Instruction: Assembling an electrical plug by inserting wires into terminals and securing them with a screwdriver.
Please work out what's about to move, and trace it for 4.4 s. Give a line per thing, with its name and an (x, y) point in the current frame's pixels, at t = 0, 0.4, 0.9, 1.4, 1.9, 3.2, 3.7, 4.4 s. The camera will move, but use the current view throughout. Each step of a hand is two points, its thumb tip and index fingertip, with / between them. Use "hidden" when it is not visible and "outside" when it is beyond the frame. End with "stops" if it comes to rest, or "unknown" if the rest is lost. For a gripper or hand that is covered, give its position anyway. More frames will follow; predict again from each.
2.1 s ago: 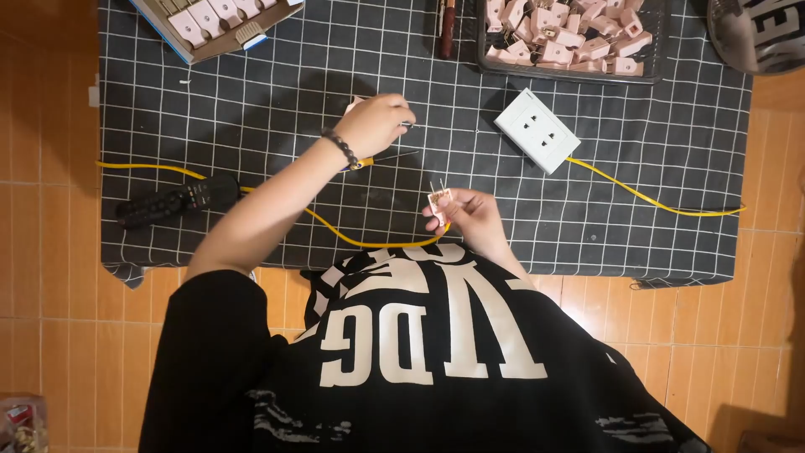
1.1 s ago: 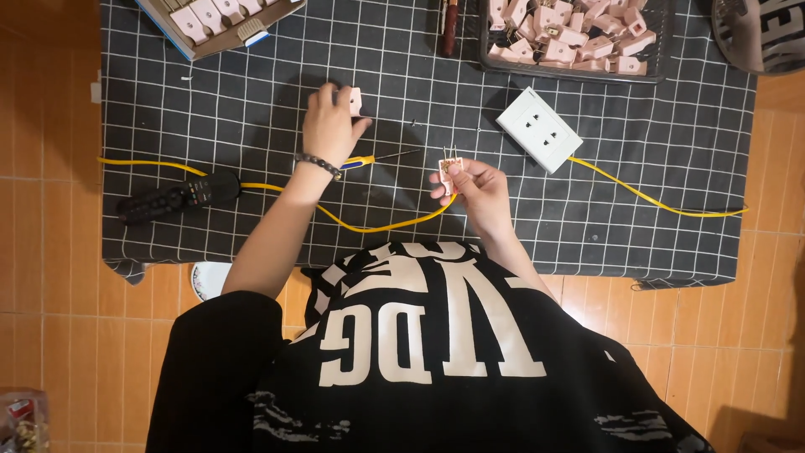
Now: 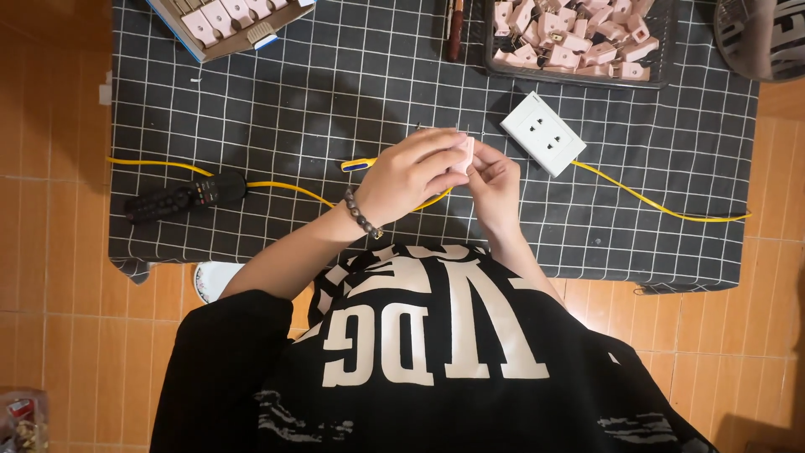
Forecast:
pink plug body with yellow cord: (463, 157) (468, 152) (468, 154) (449, 168) (456, 189) (463, 168) (484, 162) (464, 153)
pink plug cover: (462, 154) (466, 151) (468, 152) (450, 166) (457, 187) (464, 166) (485, 160) (465, 153)
left hand: (464, 177)/(465, 156) (460, 173)/(467, 156) (462, 176)/(470, 161) (456, 169)/(462, 147) (417, 130)/(416, 132) (463, 152)/(462, 143) (486, 119)/(479, 121) (450, 156)/(458, 154)
right hand: (461, 159)/(458, 140) (463, 170)/(463, 133) (458, 175)/(462, 134) (443, 180)/(444, 153) (456, 193)/(447, 187) (457, 175)/(455, 166) (481, 169)/(476, 162) (460, 164)/(462, 149)

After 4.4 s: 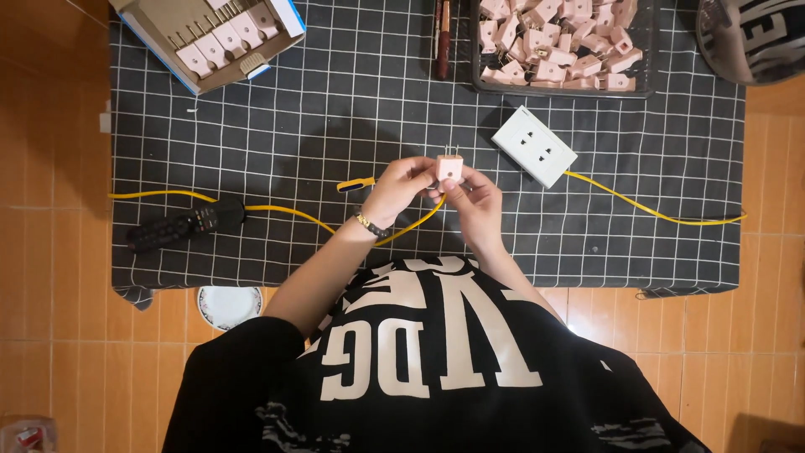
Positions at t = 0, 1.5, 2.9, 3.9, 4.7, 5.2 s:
pink plug body with yellow cord: (449, 170) (457, 155) (452, 162) stops
pink plug cover: (449, 170) (457, 154) (452, 162) stops
yellow-handled screwdriver: (367, 182) (355, 154) (401, 173) (410, 167) (413, 170) (418, 166)
left hand: (436, 173)/(444, 170) (340, 162)/(347, 152) (420, 182)/(424, 164) (410, 179)/(429, 168) (429, 175)/(425, 157) (419, 161)/(415, 125)
right hand: (445, 181)/(446, 166) (453, 165)/(453, 159) (442, 172)/(453, 167) stops

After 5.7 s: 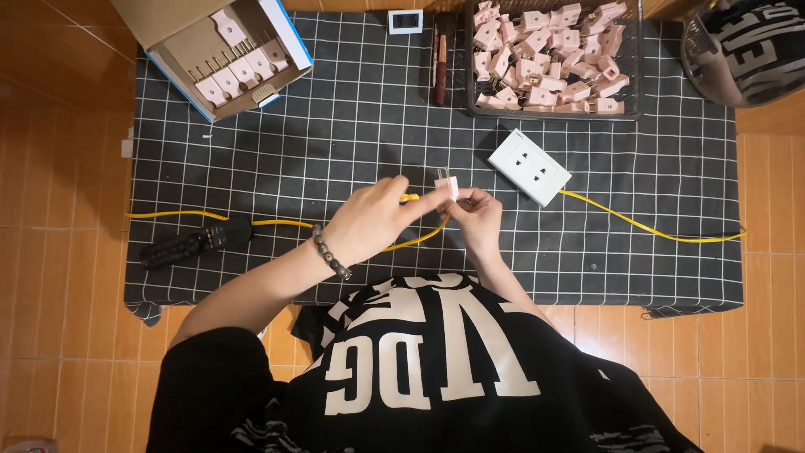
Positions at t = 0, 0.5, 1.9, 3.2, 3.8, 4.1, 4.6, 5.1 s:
pink plug body with yellow cord: (448, 189) (469, 180) (421, 191) (439, 167) stops
pink plug cover: (445, 187) (469, 179) (420, 191) hidden (438, 167) stops
yellow-handled screwdriver: (411, 198) (349, 150) (363, 155) stops
white socket box with yellow cord: (528, 167) (528, 167) (529, 168) (448, 169) stops
left hand: (415, 201)/(447, 187) (340, 152)/(336, 122) (415, 196)/(410, 179) (440, 171)/(448, 153) (282, 223)/(267, 207) (259, 224)/(224, 215) (256, 223)/(212, 223) (258, 223)/(209, 223)
right hand: (439, 202)/(447, 197) (458, 187)/(467, 174) (481, 183)/(523, 149) (435, 197)/(451, 144) (426, 185)/(446, 141) stops

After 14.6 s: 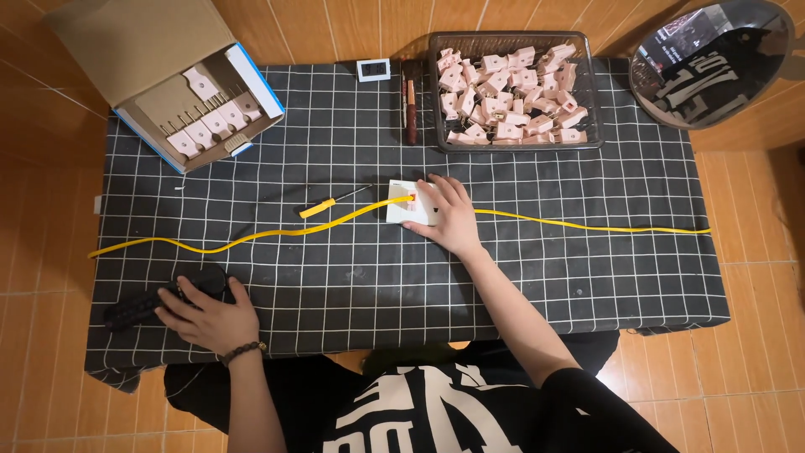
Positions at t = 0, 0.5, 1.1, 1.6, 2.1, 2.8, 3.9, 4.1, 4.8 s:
left hand: (229, 279)/(181, 277) (228, 282)/(180, 280) (229, 282)/(168, 287) (229, 282)/(174, 280) stops

